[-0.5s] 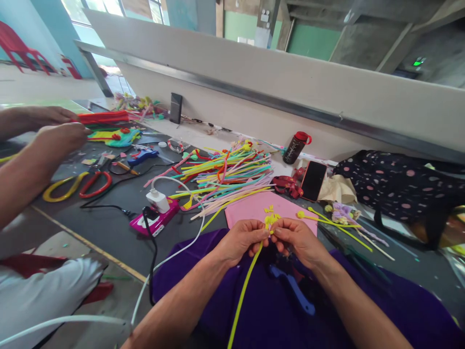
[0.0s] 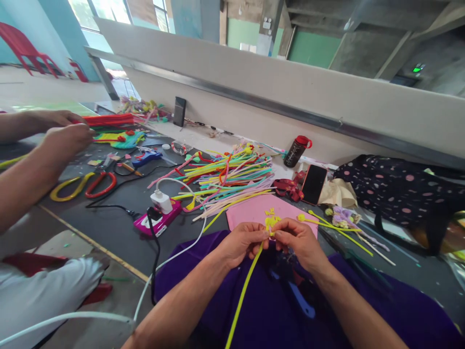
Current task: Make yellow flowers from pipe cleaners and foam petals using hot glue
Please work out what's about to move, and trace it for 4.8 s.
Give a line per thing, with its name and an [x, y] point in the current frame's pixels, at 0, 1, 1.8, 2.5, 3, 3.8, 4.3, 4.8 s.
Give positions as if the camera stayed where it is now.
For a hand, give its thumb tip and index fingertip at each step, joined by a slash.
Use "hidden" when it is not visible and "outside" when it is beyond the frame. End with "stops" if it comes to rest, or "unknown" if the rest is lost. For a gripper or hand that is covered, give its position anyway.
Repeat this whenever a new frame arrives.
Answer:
yellow pipe cleaner with foam flower bud: [245, 283] [233, 285] [231, 287] [232, 285] [227, 286] [227, 287] [234, 282] [246, 280]
left hand: [270, 232]/[267, 241] [273, 245]/[273, 253] [275, 248]/[273, 253] [273, 246]/[273, 251] [271, 245]/[273, 254] [273, 247]/[273, 256] [272, 237]/[272, 245] [272, 237]/[270, 243]
right hand: [274, 233]/[273, 235] [285, 232]/[283, 235] [282, 238]/[278, 240] [283, 237]/[277, 240] [288, 244]/[277, 228] [278, 249]/[272, 245] [281, 247]/[273, 222] [272, 236]/[271, 233]

